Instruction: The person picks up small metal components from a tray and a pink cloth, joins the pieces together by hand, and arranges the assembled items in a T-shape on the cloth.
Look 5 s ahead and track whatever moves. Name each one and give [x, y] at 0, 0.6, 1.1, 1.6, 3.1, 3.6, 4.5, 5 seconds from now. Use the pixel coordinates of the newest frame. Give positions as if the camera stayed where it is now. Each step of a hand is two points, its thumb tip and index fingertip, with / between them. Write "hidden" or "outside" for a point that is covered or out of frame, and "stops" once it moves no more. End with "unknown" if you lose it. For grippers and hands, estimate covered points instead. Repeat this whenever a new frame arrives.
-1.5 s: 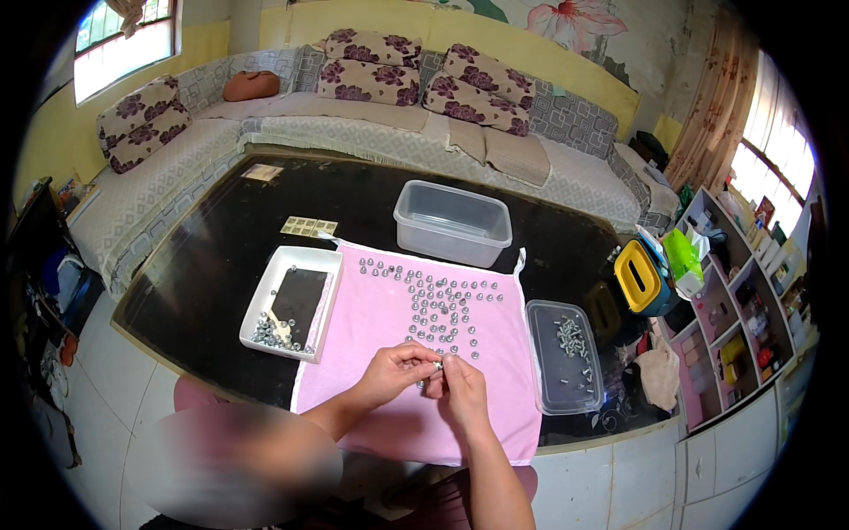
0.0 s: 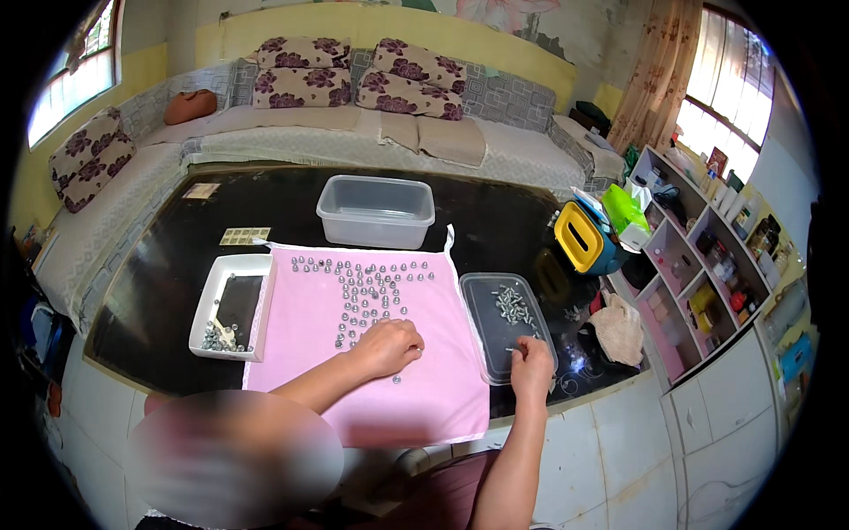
small silver bolt: [512, 350] [498, 340] [466, 332] [392, 351] [383, 344] [385, 342] [382, 338] [385, 344]
small silver nut: [232, 276] hidden hidden [371, 327] [379, 340] stops
left hand: [417, 352]/[417, 348] [275, 292]/[274, 281] [242, 279]/[241, 276] [371, 330]/[376, 324] [382, 349]/[385, 340] stops
right hand: [519, 353]/[523, 342] [502, 342]/[506, 342] [470, 336]/[474, 335] [398, 355]/[403, 352] [394, 346]/[391, 339] [395, 343]/[387, 350] [393, 339]/[384, 351] [396, 338]/[385, 358]

